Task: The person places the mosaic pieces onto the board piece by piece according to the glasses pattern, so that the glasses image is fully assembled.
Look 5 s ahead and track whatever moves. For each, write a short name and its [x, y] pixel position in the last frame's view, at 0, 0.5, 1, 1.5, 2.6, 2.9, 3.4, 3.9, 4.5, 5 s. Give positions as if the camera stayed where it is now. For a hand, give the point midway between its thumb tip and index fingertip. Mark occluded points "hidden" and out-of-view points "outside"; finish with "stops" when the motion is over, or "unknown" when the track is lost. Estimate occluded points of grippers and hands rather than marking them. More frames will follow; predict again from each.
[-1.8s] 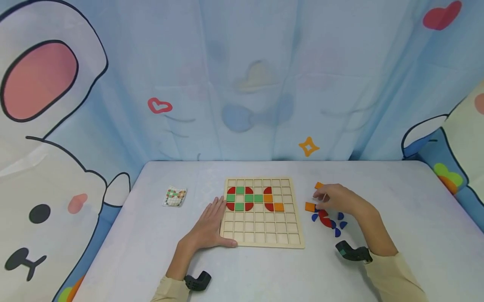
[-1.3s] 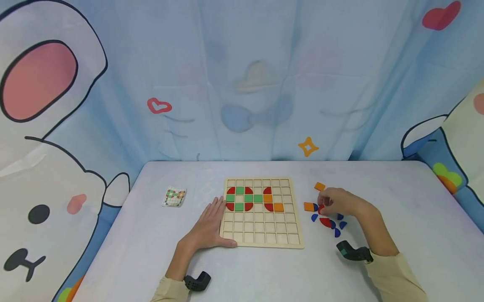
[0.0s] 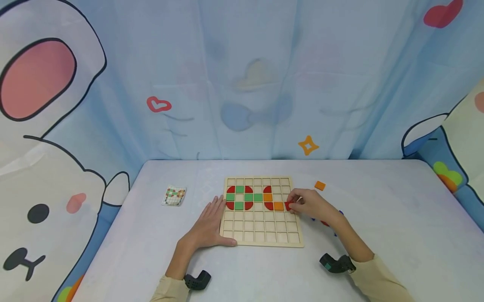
orange square piece: [320, 185] [320, 185] [320, 185] hidden [319, 184] [320, 189] [287, 199] stops
right hand: [301, 203] [299, 205] [296, 207] [308, 190] [327, 190] [328, 192] [299, 198] stops

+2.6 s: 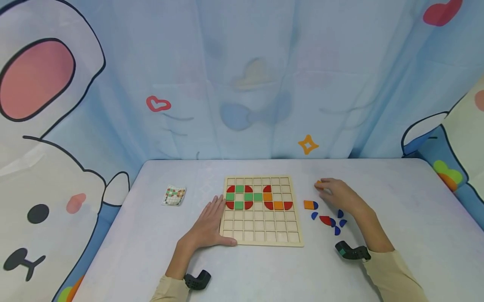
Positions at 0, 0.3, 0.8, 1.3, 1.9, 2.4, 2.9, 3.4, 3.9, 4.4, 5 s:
orange square piece: [318, 183] [320, 189] [287, 198] stops
red quarter-circle piece: [325, 220] [325, 220] [325, 220] [325, 220] [325, 220] [325, 220] [325, 220] [325, 220] [325, 220] [326, 220] [312, 198]
right hand: [327, 189] [328, 191] [299, 197] [299, 198] [300, 198] [300, 198] [300, 195] [326, 198] [335, 221] [333, 221] [321, 195]

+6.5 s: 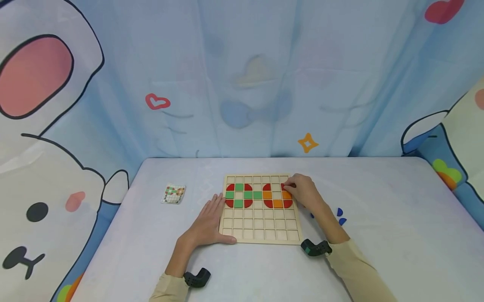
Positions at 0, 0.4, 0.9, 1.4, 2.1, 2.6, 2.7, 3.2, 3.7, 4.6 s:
orange square piece: [307, 203] [307, 203] [308, 202] [308, 201] [276, 187] stops
right hand: [296, 186] [309, 194] [321, 208] [319, 204] [289, 189] [289, 189] [288, 189] [294, 194] [330, 196] [347, 208]

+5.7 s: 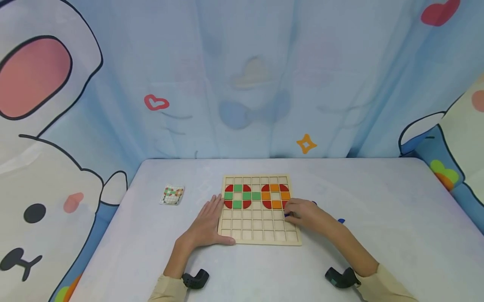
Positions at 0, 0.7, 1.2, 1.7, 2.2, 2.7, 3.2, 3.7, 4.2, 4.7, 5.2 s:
blue semicircle piece: [315, 202] [315, 202] [315, 202] [315, 202] [315, 202] [315, 205] [292, 222] [288, 226] stops
right hand: [297, 217] [297, 216] [307, 205] [322, 199] [324, 202] [323, 208] [303, 224] [300, 228] [300, 224] [317, 212] [322, 214]

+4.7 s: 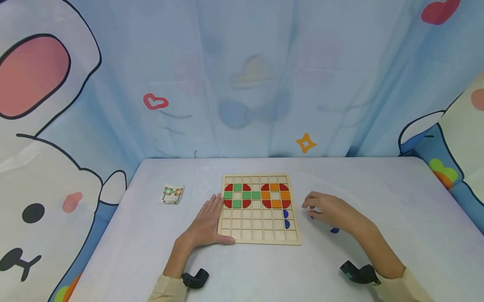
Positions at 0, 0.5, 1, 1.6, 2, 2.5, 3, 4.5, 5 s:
blue semicircle piece: [312, 217] [313, 215] [315, 212] [292, 215] [277, 237] [280, 238] stops
right hand: [317, 212] [321, 213] [321, 217] [304, 215] [289, 237] [291, 238] [294, 238] [293, 237] [299, 233]

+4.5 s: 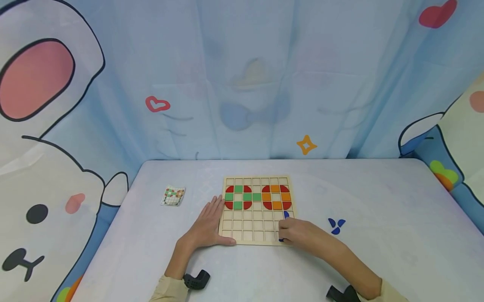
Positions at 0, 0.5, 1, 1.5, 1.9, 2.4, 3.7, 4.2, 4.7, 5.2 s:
blue semicircle piece: [342, 222] [342, 222] [342, 222] [340, 223] [340, 222] [289, 211] [230, 215] stops
right hand: [294, 238] [300, 234] [352, 227] [351, 228] [349, 226] [300, 213] [242, 215] [264, 219] [330, 211] [340, 218]

